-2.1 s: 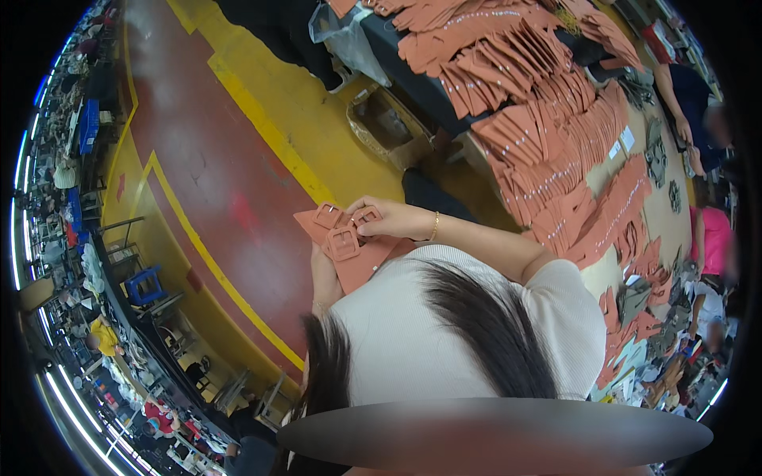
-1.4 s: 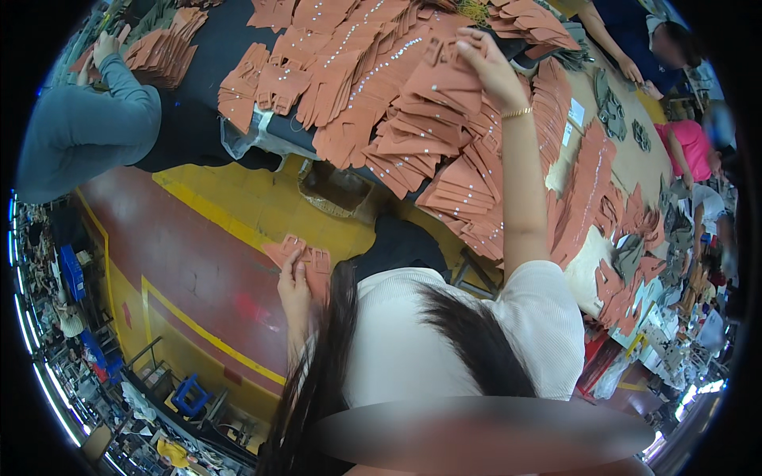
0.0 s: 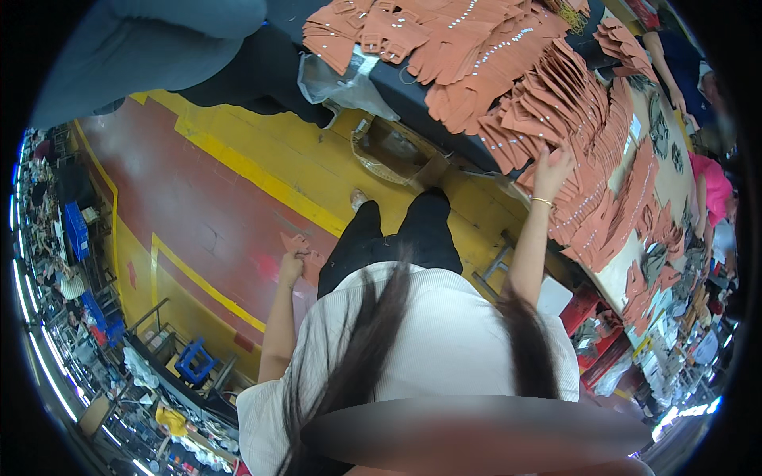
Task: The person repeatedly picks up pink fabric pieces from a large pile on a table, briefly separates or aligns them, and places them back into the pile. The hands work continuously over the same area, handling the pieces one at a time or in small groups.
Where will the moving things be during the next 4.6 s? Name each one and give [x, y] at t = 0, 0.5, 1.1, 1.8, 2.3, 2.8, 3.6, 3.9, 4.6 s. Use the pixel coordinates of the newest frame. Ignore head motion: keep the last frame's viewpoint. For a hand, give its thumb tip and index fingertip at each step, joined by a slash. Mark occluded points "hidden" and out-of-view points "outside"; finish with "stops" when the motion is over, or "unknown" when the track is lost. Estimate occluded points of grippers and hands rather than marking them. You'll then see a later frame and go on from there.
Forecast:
pink fabric piece with two buckles: [302, 253] [265, 280] [259, 252] [260, 232] [294, 209] [338, 251] [333, 244] [351, 252] [427, 232]
left hand: [296, 258]/[302, 251] [268, 282]/[274, 276] [256, 258]/[262, 255] [259, 221]/[262, 221] [291, 200]/[296, 202] [340, 250]/[347, 254] [330, 240]/[337, 240] [347, 245]/[355, 247] [424, 230]/[426, 226]
right hand: [544, 147]/[560, 141] [434, 172]/[437, 164] [409, 223]/[412, 215] [403, 244]/[411, 236] [428, 272]/[435, 265] [488, 306]/[492, 296] [497, 277]/[501, 269] [505, 277]/[509, 269] [548, 262]/[549, 255]

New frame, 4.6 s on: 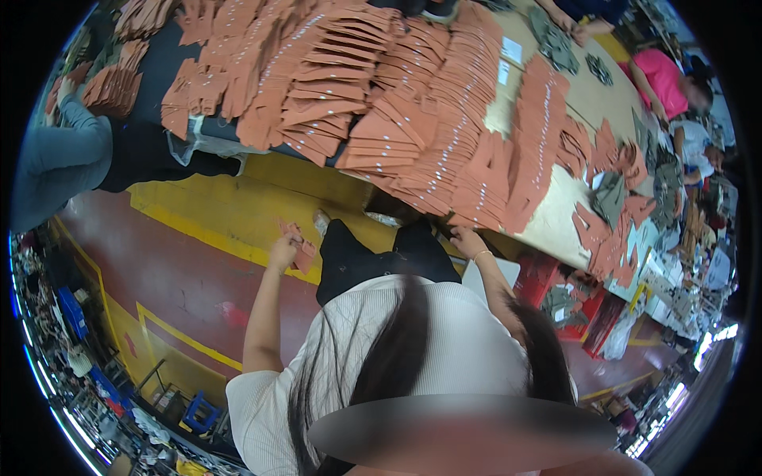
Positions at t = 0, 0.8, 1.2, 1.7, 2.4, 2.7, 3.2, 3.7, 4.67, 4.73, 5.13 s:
pink fabric piece with two buckles: [299, 245] [215, 152] [203, 112] [203, 68] [228, 105] [216, 106] [210, 113] [206, 110] [196, 98] [196, 98] [180, 102]
pink fabric piece with straps: hidden hidden [305, 137] [305, 137] [305, 137] [305, 137] [305, 137] [305, 142] [298, 132] [293, 131] [270, 143]
left hand: [294, 244]/[298, 240] [213, 159]/[190, 141] [188, 110]/[195, 98] [181, 60]/[199, 54] [206, 105]/[215, 108] [200, 101]/[210, 100] [200, 108]/[209, 107] [199, 112]/[207, 108] [186, 92]/[196, 95] [186, 90]/[197, 93] [186, 82]/[200, 85]
right hand: [450, 240]/[452, 232] [319, 193]/[323, 180] [256, 121]/[259, 109] [237, 65]/[244, 56] [254, 88]/[255, 93] [241, 96]/[241, 99] [236, 103]/[236, 105] [241, 95]/[250, 94] [226, 65]/[230, 63] [216, 64]/[220, 62] [201, 65]/[210, 57]

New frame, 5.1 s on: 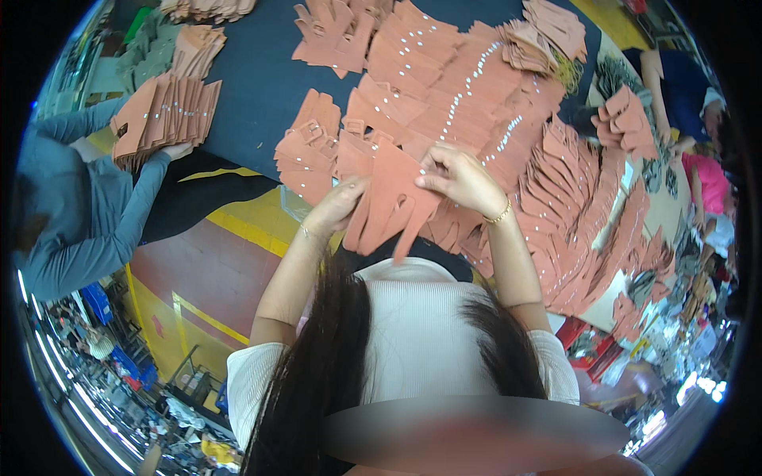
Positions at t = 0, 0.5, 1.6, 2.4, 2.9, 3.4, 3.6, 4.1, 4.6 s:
pink fabric piece with two buckles: [358, 202] [363, 143] [429, 46] hidden hidden hidden hidden hidden hidden
pink fabric piece with straps: [396, 200] [421, 103] [428, 75] [250, 25] outside outside outside outside outside
left hand: [369, 175]/[387, 182] [324, 151]/[381, 134] [418, 73]/[424, 60] [232, 22]/[236, 16] outside outside/[293, 12] outside/[279, 3] [318, 34]/[310, 49] [329, 138]/[321, 152]
right hand: [419, 180]/[427, 168] [427, 149]/[421, 146] [425, 180]/[420, 181] [405, 174]/[401, 174] [409, 155]/[404, 159] [408, 157]/[405, 159] [411, 172]/[409, 172] [535, 212]/[537, 210] [566, 159]/[565, 158]

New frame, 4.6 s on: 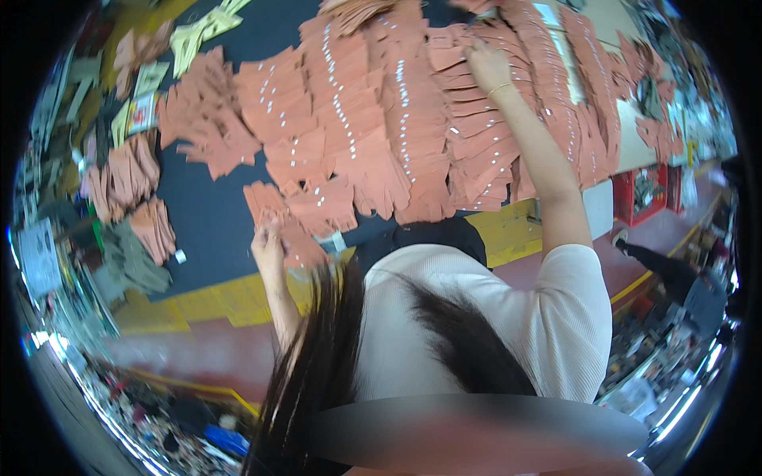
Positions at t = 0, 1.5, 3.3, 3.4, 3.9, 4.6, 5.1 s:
pink fabric piece with two buckles: [470, 62] [303, 229] hidden hidden hidden hidden hidden
pink fabric piece with straps: [379, 176] [362, 174] [179, 123] [177, 122] [170, 125] [170, 125] hidden
pink fabric piece with two buckles: hidden hidden hidden hidden [468, 72] [466, 62] [427, 55]
left hand: [275, 218]/[279, 233] [303, 233]/[309, 224] [186, 136]/[186, 135] [184, 136]/[189, 136] [173, 164]/[180, 175] [219, 206]/[229, 218] [358, 182]/[357, 173]
right hand: [473, 55]/[472, 54] [364, 153]/[364, 148] [326, 170]/[324, 173] [325, 172]/[325, 176] [464, 96]/[467, 90] [471, 63]/[463, 52] [432, 68]/[427, 58]

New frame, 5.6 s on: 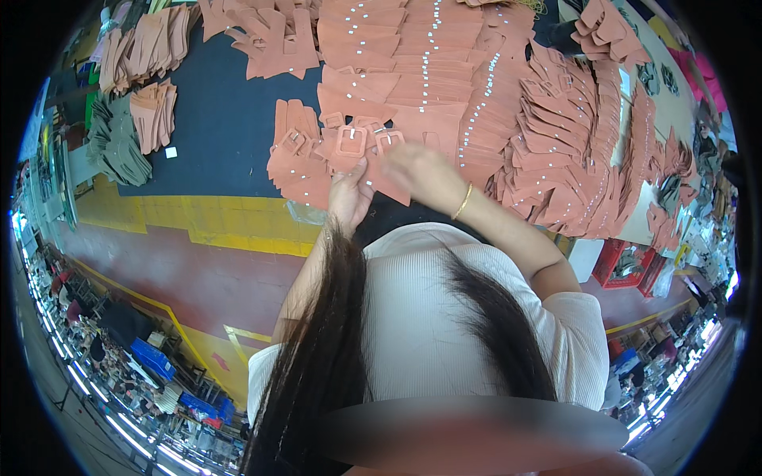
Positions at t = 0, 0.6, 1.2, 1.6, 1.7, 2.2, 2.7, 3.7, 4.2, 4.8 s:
pink fabric piece with two buckles: [367, 155] [359, 146] [362, 148] [352, 149] [350, 151] [354, 114] [282, 88] hidden hidden hidden
pink fabric piece with straps: [431, 129] [428, 136] [427, 130] [419, 126] [419, 124] [393, 47] [316, 96] [221, 18] [213, 26] [213, 26]
pink fabric piece with two buckles: hidden hidden hidden hidden hidden hidden hidden [545, 102] [548, 112] [374, 118]
left hand: [361, 160]/[367, 148] [351, 154]/[354, 135] [356, 156]/[359, 136] [345, 157]/[347, 138] [343, 158]/[346, 140] [345, 130]/[351, 110] [316, 119]/[317, 106] [199, 45]/[205, 52] [227, 39]/[232, 60] [386, 127]/[402, 123]
right hand: [399, 166]/[397, 160] [428, 104]/[430, 101] [448, 117]/[442, 112] [438, 112]/[436, 105] [446, 106]/[445, 99] [423, 91]/[415, 89] [341, 132]/[333, 134] [538, 117]/[542, 116] [555, 115]/[559, 111] [407, 137]/[411, 131]

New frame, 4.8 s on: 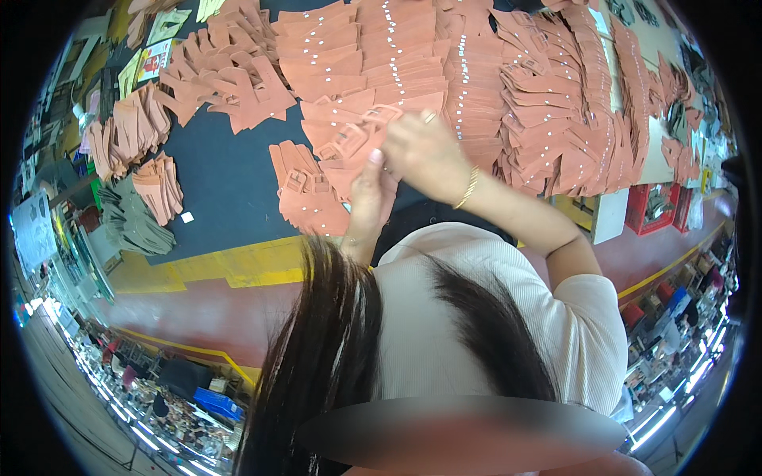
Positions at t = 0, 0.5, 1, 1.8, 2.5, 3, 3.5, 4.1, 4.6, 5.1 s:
pink fabric piece with two buckles: [358, 145] [326, 171] [341, 159] [412, 129] [417, 126] [313, 109] [226, 141] hidden hidden hidden
pink fabric piece with straps: hidden hidden [409, 105] [410, 94] [417, 29] [349, 88] [254, 110] [200, 98] [185, 93] [185, 93]
left hand: [373, 149]/[388, 140] [318, 178]/[319, 168] [341, 168]/[344, 159] [407, 135]/[410, 122] [407, 129]/[412, 121] [331, 128]/[342, 107] [248, 135]/[244, 120] [199, 113]/[204, 113] [184, 110]/[188, 125] [286, 79]/[288, 106]
right hand: [394, 154]/[397, 148] [402, 125]/[391, 102] [417, 87]/[415, 80] [415, 88]/[412, 88] [452, 14]/[444, 8] [366, 125]/[356, 125] [326, 168]/[324, 173] [384, 120]/[381, 126] [422, 120]/[420, 116] [545, 104]/[544, 101]

